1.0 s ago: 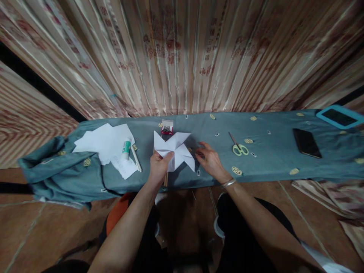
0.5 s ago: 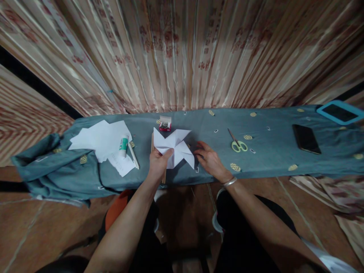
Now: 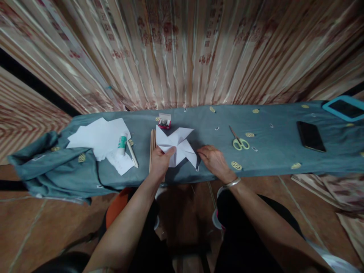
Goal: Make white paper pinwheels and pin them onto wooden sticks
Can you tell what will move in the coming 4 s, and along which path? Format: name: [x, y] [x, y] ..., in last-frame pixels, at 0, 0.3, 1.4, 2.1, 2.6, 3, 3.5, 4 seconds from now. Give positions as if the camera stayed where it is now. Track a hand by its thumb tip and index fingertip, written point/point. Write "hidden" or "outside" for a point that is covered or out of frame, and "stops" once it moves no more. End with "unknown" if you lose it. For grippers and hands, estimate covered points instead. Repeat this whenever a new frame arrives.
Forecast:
white paper pinwheel: [176, 146] [178, 146] [178, 144] [179, 146] [181, 146] [184, 146] [185, 147] [187, 148]
left hand: [178, 147]/[173, 144] [179, 146]/[174, 142] [180, 145]/[175, 142] [180, 146]/[176, 143] [183, 145]/[179, 143] [185, 147]/[181, 144] [187, 147]/[183, 144] [188, 149]/[185, 146]
right hand: [199, 153]/[196, 153] [201, 151]/[197, 150] [192, 162]/[185, 162] [204, 153]/[200, 154] [195, 156]/[191, 153] [191, 156]/[189, 155] [191, 152]/[191, 154] [190, 152]/[193, 155]

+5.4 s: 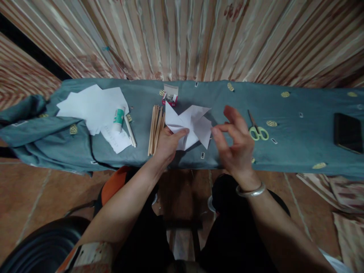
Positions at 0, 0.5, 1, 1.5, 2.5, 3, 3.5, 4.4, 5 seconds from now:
white paper pinwheel: [189, 127] [198, 134] [196, 135] [196, 135] [196, 135] [194, 135] [194, 134] [179, 122] [180, 122]
left hand: [191, 130]/[186, 124] [199, 137]/[195, 131] [198, 137]/[194, 132] [199, 137]/[195, 132] [200, 137]/[196, 132] [202, 137]/[197, 132] [198, 136]/[195, 131] [182, 122]/[176, 118] [183, 122]/[176, 117]
right hand: [213, 132]/[210, 131] [214, 126]/[205, 135] [205, 129]/[200, 137] [200, 131]/[197, 138] [198, 131]/[199, 140] [197, 132]/[199, 141] [197, 132]/[199, 140] [223, 125]/[220, 127] [208, 140]/[205, 141]

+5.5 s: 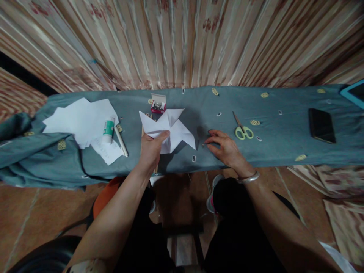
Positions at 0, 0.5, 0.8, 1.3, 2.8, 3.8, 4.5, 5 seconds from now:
white paper pinwheel: [170, 130] [175, 132] [178, 134] [185, 140] [187, 143] stops
small metal thumbtack: [203, 145] [197, 144] [193, 143] [188, 142] [189, 145] stops
left hand: [171, 131]/[166, 127] [176, 133]/[170, 125] [179, 135]/[175, 131] [187, 141]/[185, 138] [189, 145]/[186, 145] [191, 150]/[187, 145] [191, 148]/[188, 142] [190, 147]/[186, 143]
right hand: [208, 145]/[203, 144] [204, 146]/[202, 149] [208, 138]/[206, 139] [191, 143]/[190, 146] [192, 146]/[191, 149] [192, 149]/[191, 149] [189, 147]/[216, 114] [188, 148]/[191, 133]

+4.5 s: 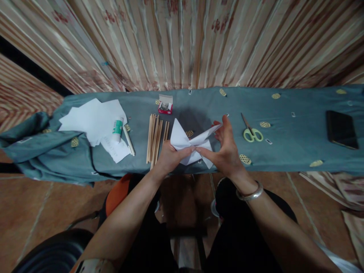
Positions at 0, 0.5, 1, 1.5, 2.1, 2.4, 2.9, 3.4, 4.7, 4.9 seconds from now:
right hand: [195, 148]/[224, 115] [195, 148]/[198, 133] [195, 149]/[195, 146] [195, 149]/[196, 146] [196, 147]/[196, 147] [195, 147]/[197, 147] [194, 146]/[194, 145] [195, 147]/[192, 143] [196, 145]/[196, 144] [198, 144]/[197, 142]

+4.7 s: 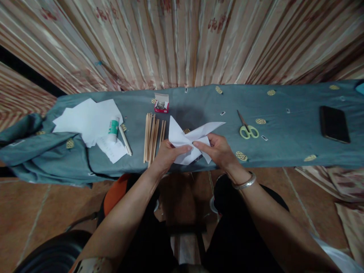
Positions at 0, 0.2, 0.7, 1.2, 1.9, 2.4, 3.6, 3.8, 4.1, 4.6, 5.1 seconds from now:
white paper pinwheel: [192, 143] [193, 142] [198, 138] [198, 139] [198, 140] [203, 145] [192, 164] [195, 164] [202, 165] [210, 165] [208, 165]
wooden stick: [164, 135] [164, 135] [164, 135] [162, 145] [164, 143] [166, 141] [181, 145] [183, 148] [188, 151] [200, 153] [204, 153]
left hand: [194, 148]/[190, 142] [193, 147]/[189, 142] [167, 134]/[167, 132] [165, 139]/[165, 135] [166, 136]/[166, 138] [167, 136]/[167, 137] [185, 148]/[185, 147] [186, 153]/[186, 152] [187, 162]/[188, 160] [192, 162]/[192, 168] [191, 164]/[194, 165]
right hand: [193, 143]/[193, 142] [194, 143]/[193, 140] [200, 139]/[200, 138] [200, 140]/[198, 138] [200, 141]/[198, 138] [206, 148]/[204, 144] [196, 166]/[196, 167] [202, 165]/[198, 164] [211, 163]/[206, 161] [220, 161]/[212, 159] [219, 161]/[211, 160]

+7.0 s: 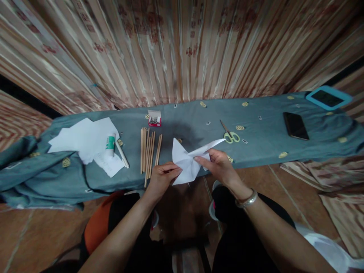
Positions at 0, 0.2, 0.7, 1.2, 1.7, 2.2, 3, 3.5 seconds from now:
white paper pinwheel: [192, 159] [192, 158] [194, 165] [204, 172] [201, 168] [199, 149] [196, 143] [187, 129]
small metal thumbtack: hidden hidden hidden hidden hidden hidden [197, 143] [187, 128]
wooden stick: hidden hidden hidden [184, 171] [184, 171] [177, 168] [175, 165] [171, 157]
left hand: [185, 170]/[183, 171] [184, 170]/[182, 172] [184, 175]/[185, 173] [183, 174]/[186, 170] [184, 174]/[188, 171] [180, 168]/[183, 172] [181, 165]/[180, 172] [179, 159]/[177, 159]
right hand: [193, 159]/[195, 160] [193, 158]/[194, 157] [202, 162]/[199, 158] [208, 169]/[201, 161] [204, 168]/[198, 162] [201, 150]/[199, 148] [200, 144]/[198, 144] [205, 139]/[205, 140]

